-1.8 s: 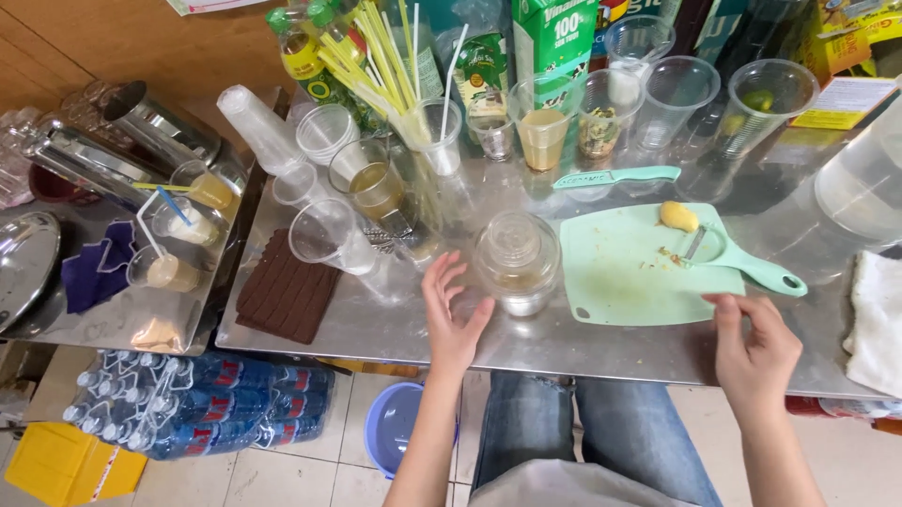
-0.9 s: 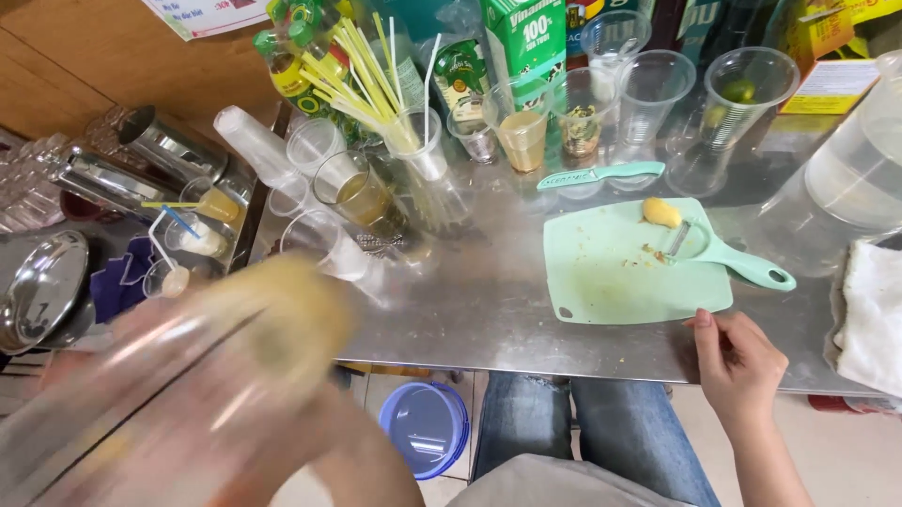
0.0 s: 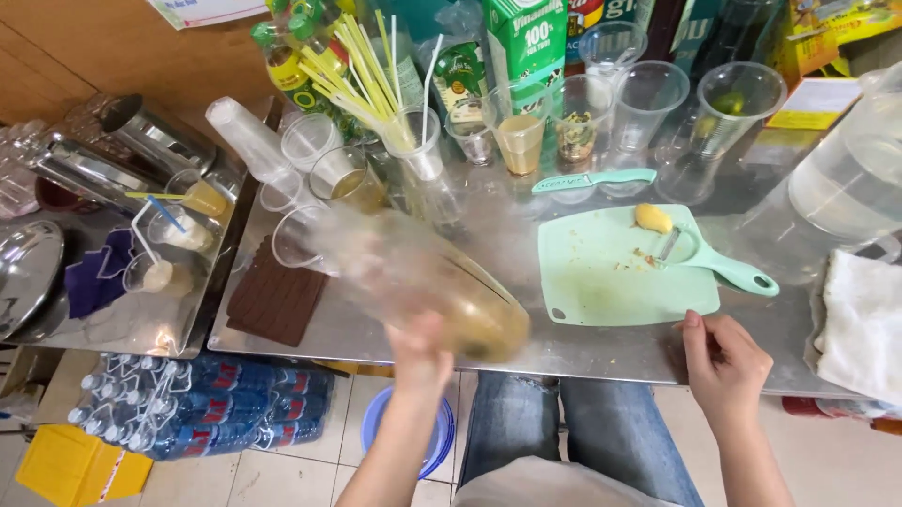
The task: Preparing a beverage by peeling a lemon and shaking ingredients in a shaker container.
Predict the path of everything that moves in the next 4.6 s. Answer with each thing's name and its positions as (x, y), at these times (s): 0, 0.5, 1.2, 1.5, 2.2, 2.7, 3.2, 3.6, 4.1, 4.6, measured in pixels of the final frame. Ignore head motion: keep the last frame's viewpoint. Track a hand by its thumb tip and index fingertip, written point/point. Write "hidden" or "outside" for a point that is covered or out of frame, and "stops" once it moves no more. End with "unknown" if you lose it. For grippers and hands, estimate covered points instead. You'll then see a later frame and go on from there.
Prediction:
clear plastic cocktail shaker: (416, 279) (452, 274) (527, 323) (533, 344) (525, 345) (490, 260) (502, 300) (489, 292) (478, 270) (501, 293)
left hand: (433, 324)/(404, 268) (434, 290)/(479, 253) (486, 305)/(537, 283) (481, 319)/(551, 298) (465, 313)/(554, 299) (445, 248)/(507, 225) (443, 267)/(522, 248) (439, 270)/(513, 252) (444, 247)/(499, 238) (464, 277)/(501, 258)
right hand: (694, 319)/(686, 341) (691, 320)/(683, 341) (683, 321)/(681, 342) (682, 323)/(681, 344) (680, 321)/(678, 339) (683, 319)/(682, 342) (690, 318)/(682, 338) (688, 317)/(678, 334) (688, 316)/(680, 335) (687, 313)/(680, 324)

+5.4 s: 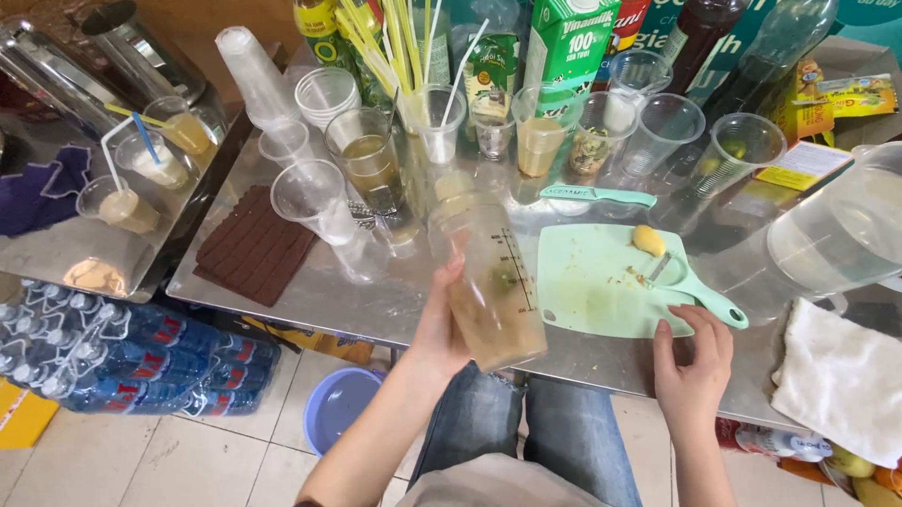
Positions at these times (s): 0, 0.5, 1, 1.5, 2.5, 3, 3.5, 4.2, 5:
clear plastic cocktail shaker: (485, 275) (511, 315) (478, 280) (497, 277) (476, 282) (512, 297) (506, 303) (517, 325) (484, 279)
left hand: (464, 269)/(501, 261) (480, 293)/(513, 283) (450, 263)/(496, 250) (464, 270)/(505, 260) (444, 273)/(501, 259) (477, 284)/(529, 276) (463, 282)/(527, 271) (483, 296)/(534, 281) (458, 272)/(505, 250)

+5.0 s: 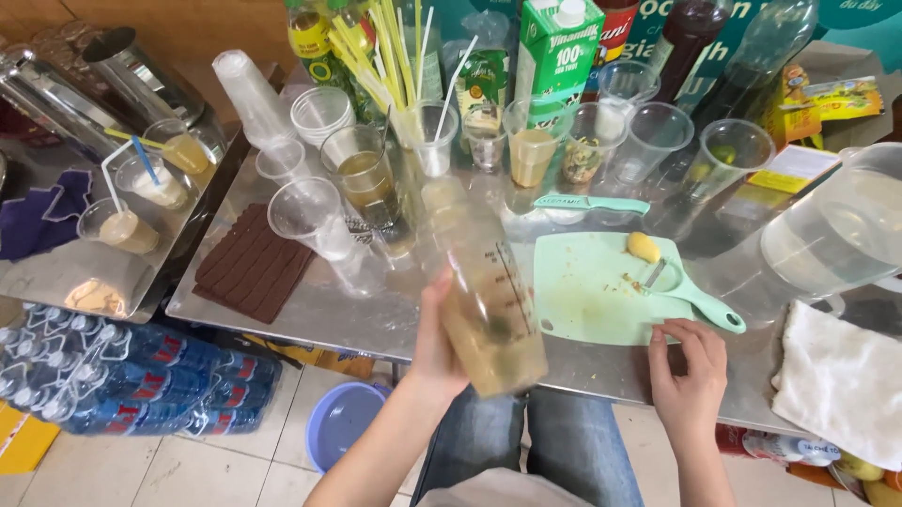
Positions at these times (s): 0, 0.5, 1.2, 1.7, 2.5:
clear plastic cocktail shaker: (479, 289) (517, 333) (507, 311) (494, 305) (522, 331)
left hand: (452, 283)/(499, 260) (485, 314)/(522, 289) (459, 301)/(526, 297) (457, 286)/(517, 284) (488, 299)/(529, 292)

